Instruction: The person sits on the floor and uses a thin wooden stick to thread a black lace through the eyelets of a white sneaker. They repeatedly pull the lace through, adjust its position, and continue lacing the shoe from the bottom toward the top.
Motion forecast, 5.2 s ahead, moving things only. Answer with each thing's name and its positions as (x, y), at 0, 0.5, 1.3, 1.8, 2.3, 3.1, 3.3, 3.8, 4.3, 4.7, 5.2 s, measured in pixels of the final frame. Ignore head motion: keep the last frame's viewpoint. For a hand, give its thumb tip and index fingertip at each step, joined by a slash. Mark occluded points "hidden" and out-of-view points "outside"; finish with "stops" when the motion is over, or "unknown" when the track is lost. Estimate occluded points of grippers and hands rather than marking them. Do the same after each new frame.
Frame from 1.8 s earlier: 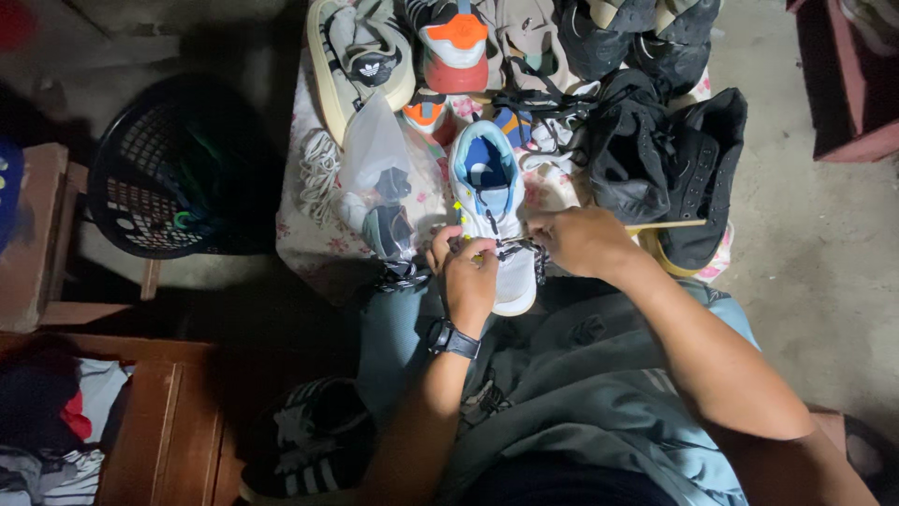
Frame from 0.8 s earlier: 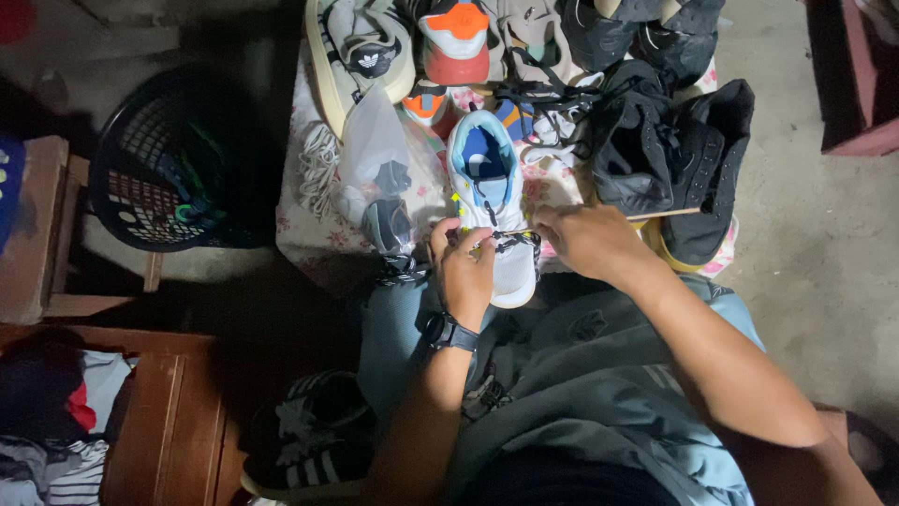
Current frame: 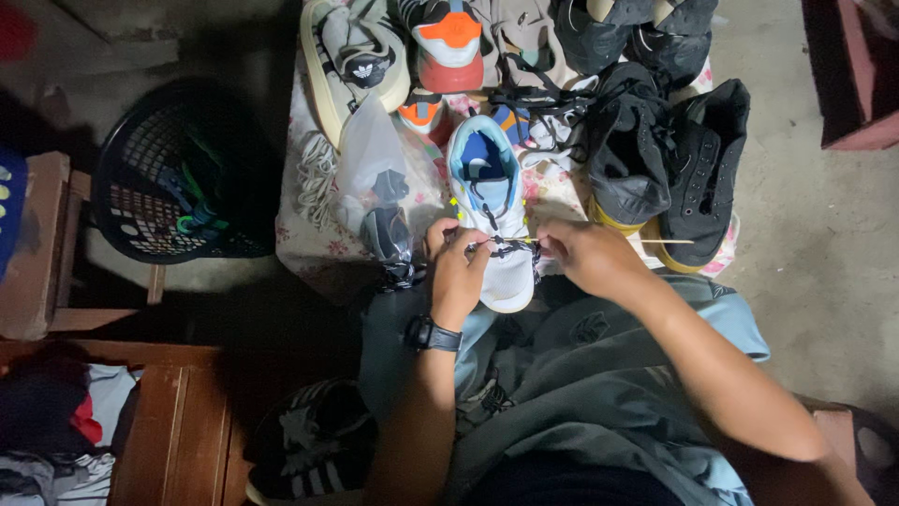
thin wooden stick: (607, 240) (539, 301) (521, 291) (534, 292) (545, 303) (550, 301) (549, 299) (550, 300) (554, 287) (503, 244) (503, 220)
black lace with white flecks: (506, 246) (491, 243) (476, 243) (497, 246) (488, 246) (482, 253) (509, 247) (509, 245) (510, 244) (498, 252) (497, 247)
left hand: (490, 246)/(482, 241) (464, 235)/(459, 231) (350, 209)/(341, 198) (483, 249)/(480, 237) (420, 217)/(414, 212) (363, 232)/(359, 224) (489, 257)/(486, 245) (495, 254)/(491, 248) stops
right hand: (552, 248)/(547, 238) (500, 303)/(526, 281) (505, 292)/(520, 281) (514, 289)/(529, 284) (526, 283)/(543, 285) (533, 282)/(547, 285) (531, 281)/(544, 284) (528, 282)/(538, 282) (530, 279)/(538, 277) (512, 257)/(505, 239) (510, 238)/(508, 227)

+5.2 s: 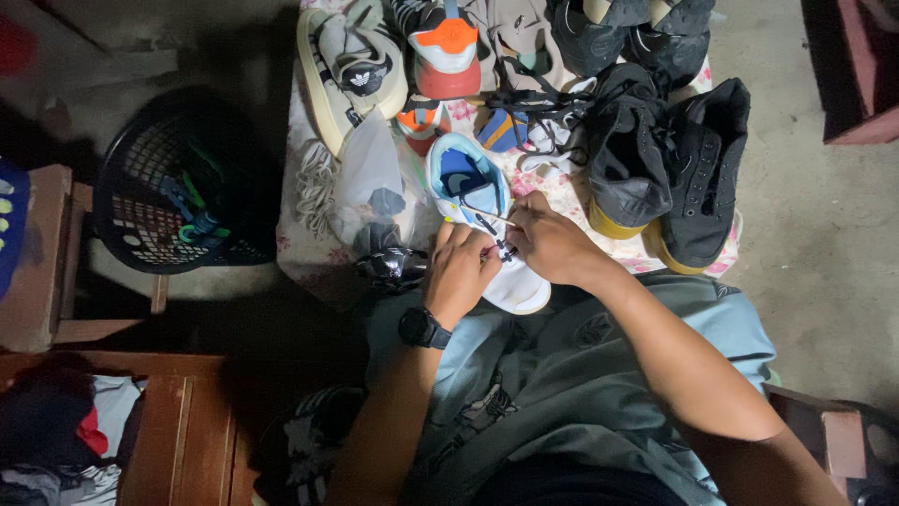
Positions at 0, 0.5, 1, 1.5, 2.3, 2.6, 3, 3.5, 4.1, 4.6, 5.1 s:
white sneaker with blue lining: (482, 221) (481, 220) (479, 217) (482, 216) (505, 220) (510, 213) (523, 214) stops
thin wooden stick: (506, 221) (512, 228) (517, 217) (543, 255) (583, 240) (594, 279) (577, 260) (614, 292) (659, 330) (725, 300) (600, 371)
black lace with white flecks: (500, 247) (499, 244) (496, 243) (502, 239) (512, 232) (511, 230) (499, 243) (494, 255) (543, 302) (552, 284) (533, 245)
left hand: (494, 250)/(488, 247) (494, 252)/(488, 249) (487, 240)/(480, 237) (488, 242)/(485, 234) (489, 236)/(470, 228) (495, 269)/(486, 249) (443, 279)/(434, 279) (476, 341)/(482, 324) (464, 301)/(469, 288) (459, 286)/(468, 273) (581, 343)/(605, 302)
right hand: (514, 238)/(512, 227) (511, 244)/(506, 231) (509, 233)/(512, 216) (521, 264)/(542, 243) (561, 251)/(586, 233) (582, 276)/(591, 263) (569, 266)/(574, 249) (554, 330)/(554, 298) (631, 321)/(626, 321) (681, 300)/(678, 290) (579, 350)/(576, 324)

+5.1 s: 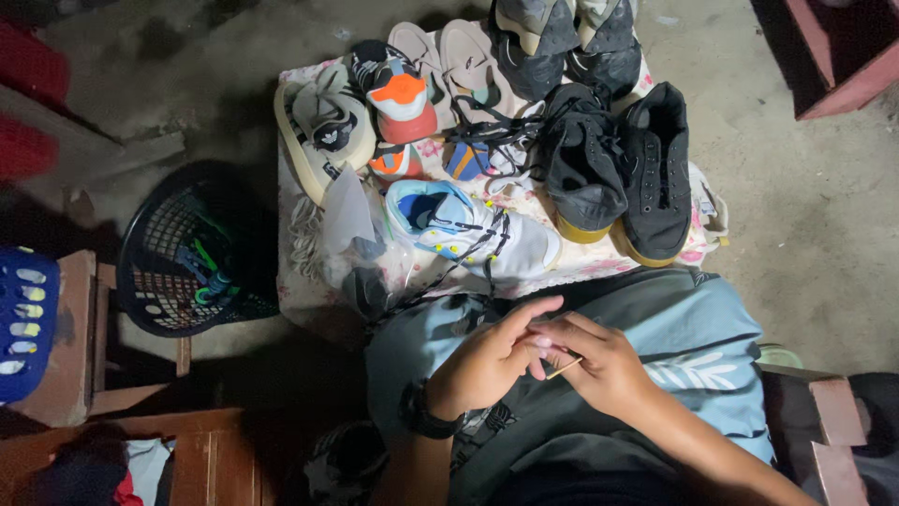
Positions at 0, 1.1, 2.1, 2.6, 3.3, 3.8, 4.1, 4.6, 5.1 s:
white sneaker with blue lining: (472, 231) (472, 249) (463, 242) stops
thin wooden stick: (565, 368) (568, 273) (542, 242) (541, 241) (309, 385) (299, 408) (284, 430) (298, 389) (517, 254)
black lace with white flecks: (485, 260) (487, 253) (491, 250) (501, 255) (387, 355) (414, 364) (414, 356) (408, 355) (472, 240)
clear plastic bag of laces: (358, 239) (358, 239) (342, 244) (341, 239) (296, 356) (262, 419) (239, 442) (244, 452) (244, 452)
left hand: (540, 344)/(557, 302) (452, 232)/(436, 206) (381, 283)/(328, 257) (345, 270)/(324, 256) (279, 406)/(242, 396) (231, 489)/(212, 477) (239, 471)/(209, 489) (241, 441)/(222, 441) (477, 266)/(480, 255)
right hand: (544, 352)/(536, 327) (546, 274)/(544, 274) (520, 248)/(522, 252) (523, 251)/(526, 257) (309, 389)/(299, 380) (269, 433)/(259, 431) (283, 435)/(268, 434) (296, 393)/(287, 384) (501, 264)/(497, 256)

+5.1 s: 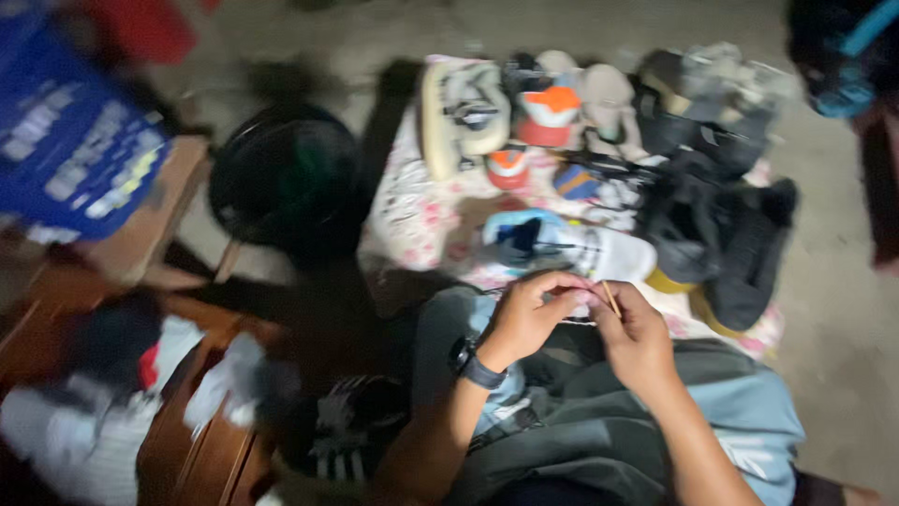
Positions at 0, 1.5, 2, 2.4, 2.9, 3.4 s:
white sneaker with blue lining: (565, 249) (604, 270) (599, 268) (603, 287) stops
thin wooden stick: (612, 302) (664, 283) (661, 283) (662, 282) (654, 277) (646, 275)
black lace with white flecks: (579, 274) (633, 276) (634, 284) (630, 281) (611, 274) (614, 282)
left hand: (582, 297)/(585, 289) (624, 263)/(623, 256) (626, 261)/(622, 249) (620, 283)/(611, 275) (611, 267)/(600, 266) (612, 266)/(610, 261)
right hand: (595, 306)/(591, 298) (650, 280)/(649, 282) (652, 280)/(651, 278) (646, 280)/(646, 275) (637, 278)/(640, 275) (634, 275)/(638, 273)

